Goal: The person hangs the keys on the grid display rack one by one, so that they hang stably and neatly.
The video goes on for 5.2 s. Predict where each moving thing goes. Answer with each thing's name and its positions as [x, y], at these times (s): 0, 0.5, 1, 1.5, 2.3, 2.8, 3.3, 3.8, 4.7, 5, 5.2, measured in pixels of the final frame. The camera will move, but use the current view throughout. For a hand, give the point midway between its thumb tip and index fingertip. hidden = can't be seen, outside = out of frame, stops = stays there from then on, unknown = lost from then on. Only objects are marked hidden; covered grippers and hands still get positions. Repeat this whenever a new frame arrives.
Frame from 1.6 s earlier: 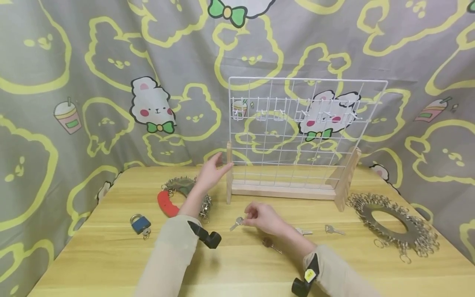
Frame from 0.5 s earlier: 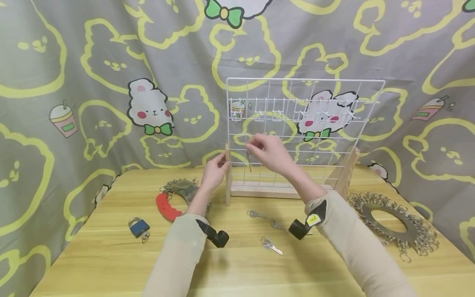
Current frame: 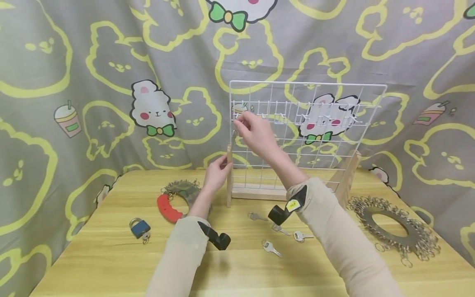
silver key with ring: [257, 217] [257, 217] [257, 217] [257, 217] [257, 217] [255, 216] [261, 219] [258, 201] [266, 151] [264, 140] [265, 134]
right hand: [235, 123] [238, 114] [240, 120] [252, 141] [254, 209] [250, 216] [253, 216] [259, 195] [267, 141] [265, 128] [264, 121]

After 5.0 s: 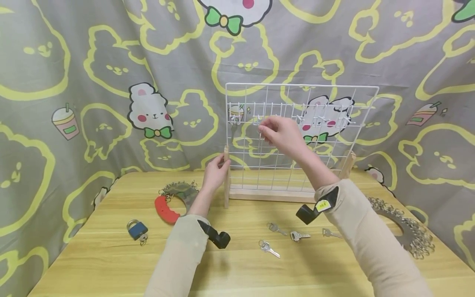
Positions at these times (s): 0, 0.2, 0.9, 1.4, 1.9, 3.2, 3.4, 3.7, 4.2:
silver key with ring: [260, 141] [260, 135] [262, 131] [261, 130] [258, 127] stops
right hand: [260, 129] [260, 122] [262, 118] [263, 121] [267, 147] [270, 227] [270, 228] [271, 229] [276, 218]

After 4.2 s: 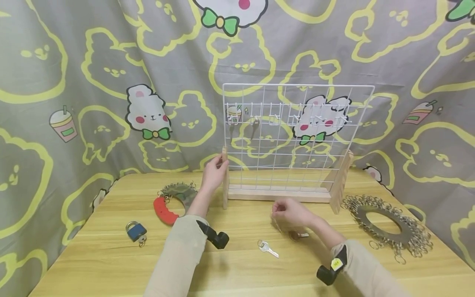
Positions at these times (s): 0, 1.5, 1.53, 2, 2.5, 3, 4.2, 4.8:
silver key with ring: [276, 223] [279, 138] [279, 138] [281, 131] [280, 129] [275, 128] stops
right hand: [275, 217] [282, 126] [282, 125] [284, 118] [283, 118] [282, 121] [265, 221] [259, 242]

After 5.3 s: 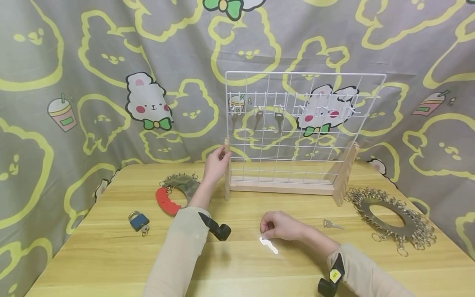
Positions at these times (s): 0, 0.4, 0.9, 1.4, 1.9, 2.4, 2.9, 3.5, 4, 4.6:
silver key with ring: [269, 244] [265, 241] [278, 213] [296, 170] [306, 142] [307, 127] [307, 121] [301, 122] stops
right hand: [263, 238] [266, 233] [282, 207] [300, 162] [308, 132] [312, 114] [311, 109] [309, 117] [303, 161] [301, 214]

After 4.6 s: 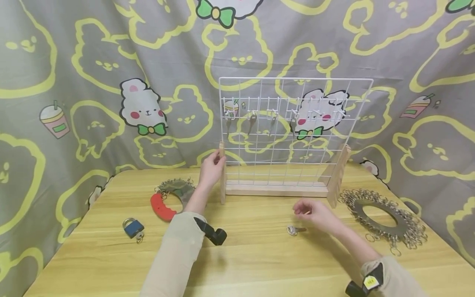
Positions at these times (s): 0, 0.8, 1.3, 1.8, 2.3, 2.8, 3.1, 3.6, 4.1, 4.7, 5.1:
silver key with ring: [295, 230] [293, 231] [294, 228] [301, 210] [310, 188] [317, 174] [324, 155] [326, 131] [324, 126] [315, 126] [315, 126]
right hand: [296, 216] [295, 237] [297, 230] [304, 209] [313, 185] [319, 165] [325, 147] [328, 116] [326, 113] [324, 123] [325, 141]

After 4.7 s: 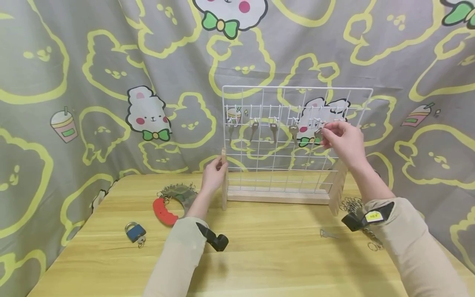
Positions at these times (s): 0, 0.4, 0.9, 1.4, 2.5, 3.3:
silver key with ring: [328, 233] [328, 233] [328, 233] [328, 233] [325, 232] [338, 197]
right hand: [324, 129] [326, 148] [325, 194] [326, 225] [324, 230] [338, 185]

